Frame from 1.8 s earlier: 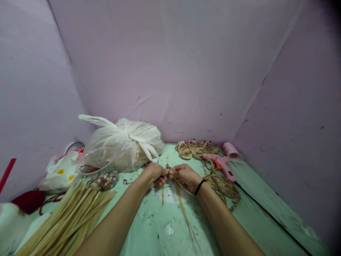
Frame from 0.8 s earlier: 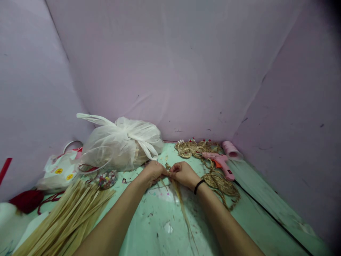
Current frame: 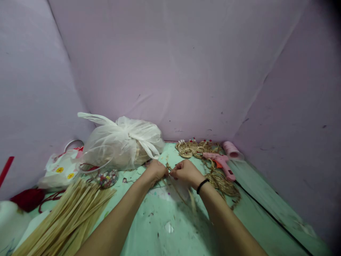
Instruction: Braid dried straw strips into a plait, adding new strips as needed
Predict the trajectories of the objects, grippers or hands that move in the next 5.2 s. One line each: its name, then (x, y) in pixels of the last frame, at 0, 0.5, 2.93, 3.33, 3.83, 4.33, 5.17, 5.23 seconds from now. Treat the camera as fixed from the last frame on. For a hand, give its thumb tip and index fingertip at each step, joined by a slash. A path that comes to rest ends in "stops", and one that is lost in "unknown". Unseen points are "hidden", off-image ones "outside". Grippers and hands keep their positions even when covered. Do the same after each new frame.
dried straw strip: hidden hidden hidden hidden (86, 224) (134, 198) (144, 193) (144, 194)
left hand: (168, 175)/(164, 171) (169, 173)/(165, 173) (121, 174)/(119, 170) (132, 159)/(130, 156) (99, 193)/(103, 192) (148, 174)/(151, 176) (161, 177)/(164, 177) (161, 176)/(163, 176)
right hand: (173, 175)/(173, 179) (173, 169)/(171, 170) (169, 175)/(172, 176) stops

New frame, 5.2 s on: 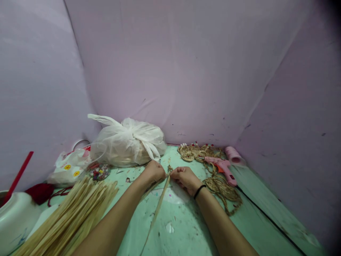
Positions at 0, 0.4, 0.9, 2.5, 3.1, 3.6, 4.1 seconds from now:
straw plait with loose strands: (170, 172) (170, 173) (170, 173) (171, 174) (170, 172) (169, 174) (175, 178)
dried straw strip: (146, 193) (149, 197) (176, 208) hidden hidden hidden hidden
left hand: (163, 177)/(165, 178) (167, 177)/(164, 177) (169, 180)/(169, 180) (172, 176)/(167, 178) (169, 176)/(166, 177) (165, 179)/(164, 180) (172, 183)/(171, 182)

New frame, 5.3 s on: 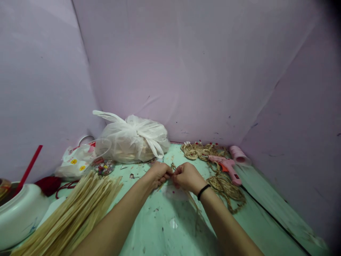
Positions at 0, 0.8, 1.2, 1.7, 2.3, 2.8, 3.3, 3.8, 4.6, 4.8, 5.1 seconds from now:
dried straw strip: hidden hidden hidden hidden (101, 211) (144, 194) (147, 195) (144, 203) (174, 212) (179, 213) (187, 214)
right hand: (177, 181)/(174, 185) (173, 177)/(174, 179) (173, 178)/(173, 179) (173, 176)/(175, 180) (174, 177)/(176, 180) (174, 177)/(175, 179) (175, 176)/(174, 178) (174, 177)/(174, 178) (175, 177)/(176, 177) stops

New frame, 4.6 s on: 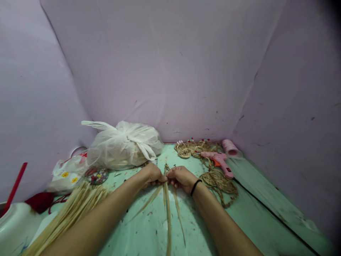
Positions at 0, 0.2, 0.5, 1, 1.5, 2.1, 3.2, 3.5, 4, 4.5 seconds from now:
dried straw strip: (168, 213) (173, 214) (181, 214) (188, 214) (188, 214) (190, 216) (188, 217) (185, 218) stops
right hand: (168, 178)/(168, 178) (168, 177)/(168, 177) (169, 176)/(168, 175) (169, 178)/(170, 178) (169, 178)/(167, 179) (168, 178)/(165, 182) (167, 180)/(167, 181) (167, 182)/(166, 181) (170, 180)/(169, 184) (171, 169)/(171, 172)

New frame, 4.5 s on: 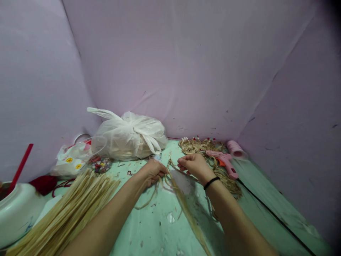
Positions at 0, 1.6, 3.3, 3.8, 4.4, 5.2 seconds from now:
dried straw strip: (187, 211) (179, 213) hidden (174, 213) (192, 213) hidden
left hand: (168, 172)/(162, 171) (168, 189)/(159, 188) (168, 172)/(164, 173) (170, 173)/(164, 174) (170, 175)/(168, 175) (170, 174)/(167, 173)
right hand: (176, 164)/(176, 167) (172, 177)/(171, 176) (172, 178)/(172, 180) (171, 176)/(171, 175) (177, 173)/(174, 174) (173, 176)/(173, 178)

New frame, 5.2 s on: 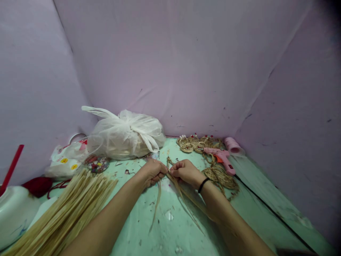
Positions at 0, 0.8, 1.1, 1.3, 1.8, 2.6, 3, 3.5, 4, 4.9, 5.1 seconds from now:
right hand: (171, 174)/(172, 175) (173, 177)/(171, 177) (173, 175)/(171, 174) (176, 171)/(175, 173) (171, 171)/(169, 171) (171, 171)/(170, 173) (172, 175)/(171, 171) (168, 183)/(168, 182) (183, 183)/(177, 184) (172, 171)/(166, 170) (171, 171)/(167, 169)

